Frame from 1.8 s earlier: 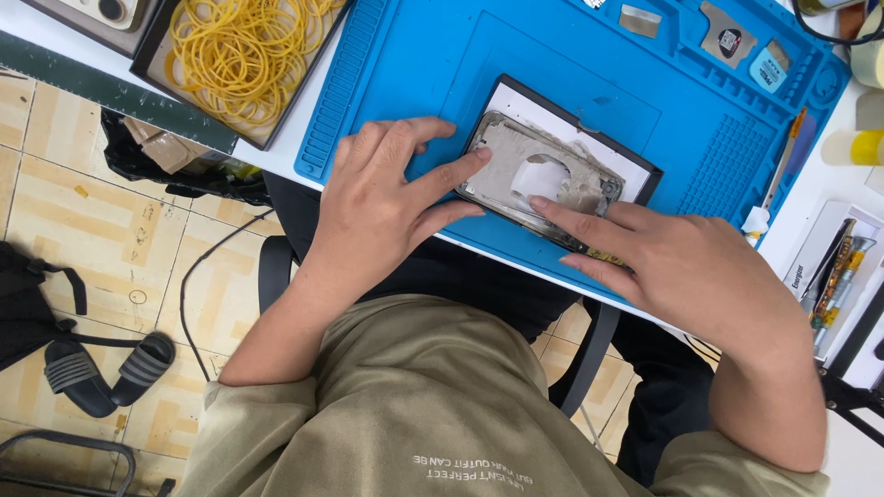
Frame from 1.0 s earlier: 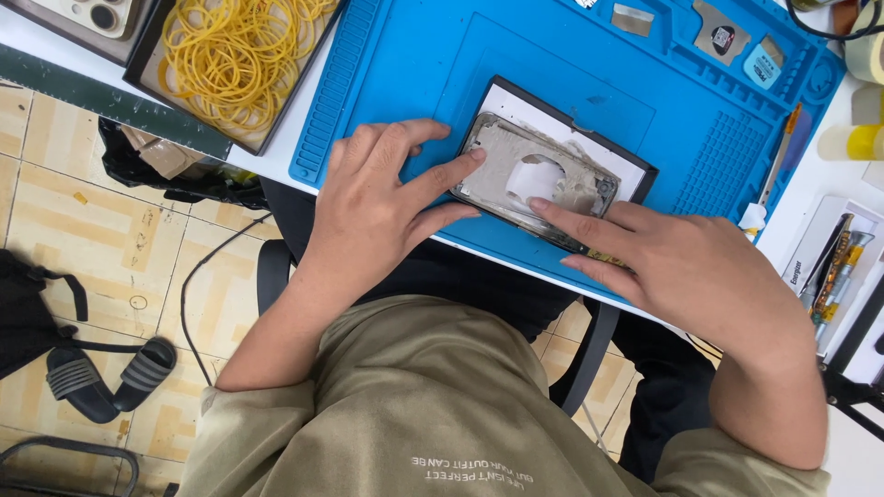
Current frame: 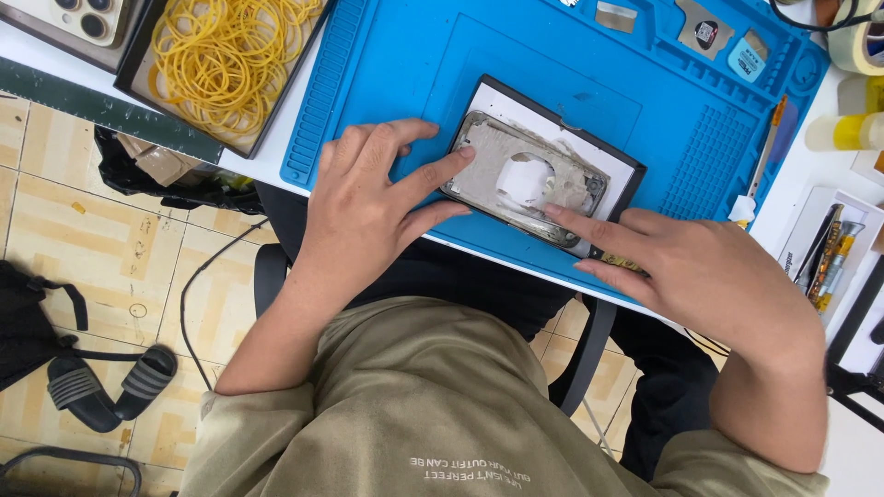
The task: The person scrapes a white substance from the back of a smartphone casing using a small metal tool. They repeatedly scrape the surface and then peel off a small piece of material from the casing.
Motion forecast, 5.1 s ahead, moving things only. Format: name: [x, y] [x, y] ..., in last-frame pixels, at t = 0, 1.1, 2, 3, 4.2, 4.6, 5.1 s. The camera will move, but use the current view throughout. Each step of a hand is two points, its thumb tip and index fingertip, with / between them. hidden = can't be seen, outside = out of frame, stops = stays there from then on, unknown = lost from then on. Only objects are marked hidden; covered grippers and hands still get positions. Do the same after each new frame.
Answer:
small metal scraper knife with yellow-black handle: [605, 257] [595, 259] [589, 256] [591, 227] [578, 206] [579, 215] [580, 222]
right hand: [590, 271]/[551, 207] [581, 276]/[544, 209] [576, 272]/[538, 206] [577, 245]/[547, 173] [568, 224]/[540, 148] [568, 233]/[540, 160] [567, 243]/[539, 170]

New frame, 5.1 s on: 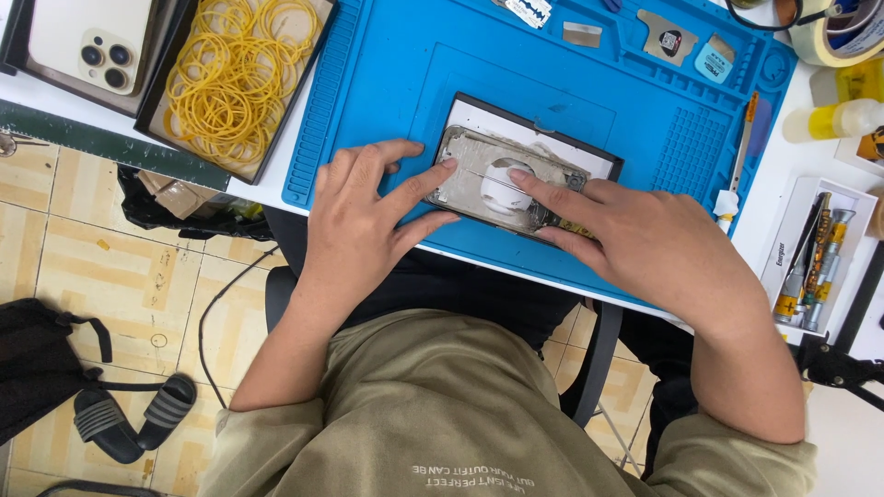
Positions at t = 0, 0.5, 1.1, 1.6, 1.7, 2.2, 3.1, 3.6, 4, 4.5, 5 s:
left hand: [457, 211]/[448, 163] [458, 212]/[449, 164] [457, 211]/[449, 163] [457, 212]/[449, 164] [457, 213]/[449, 165] [456, 211]/[448, 163] [457, 211]/[434, 141] stops
right hand: [548, 242]/[517, 176] [551, 237]/[522, 171] [553, 242]/[521, 175] [552, 237]/[524, 169] [552, 240]/[522, 171] [548, 252]/[513, 187] [544, 238]/[513, 173] [542, 246]/[509, 179] [538, 250]/[503, 185] [545, 225]/[515, 157] [543, 229]/[514, 163]

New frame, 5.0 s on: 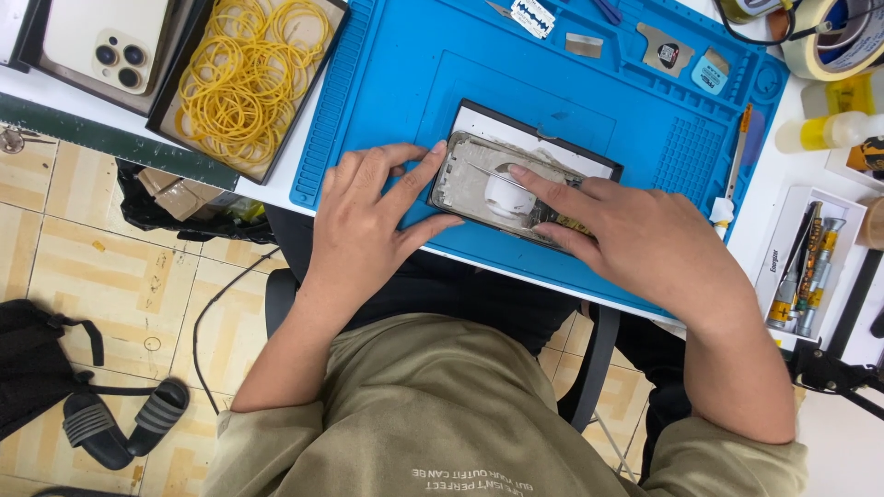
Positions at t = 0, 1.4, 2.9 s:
small metal scraper knife with yellow-black handle: [557, 218] [547, 207] [547, 233]
right hand: [546, 232]/[518, 167] [537, 222]/[510, 155] [538, 250]/[505, 188]

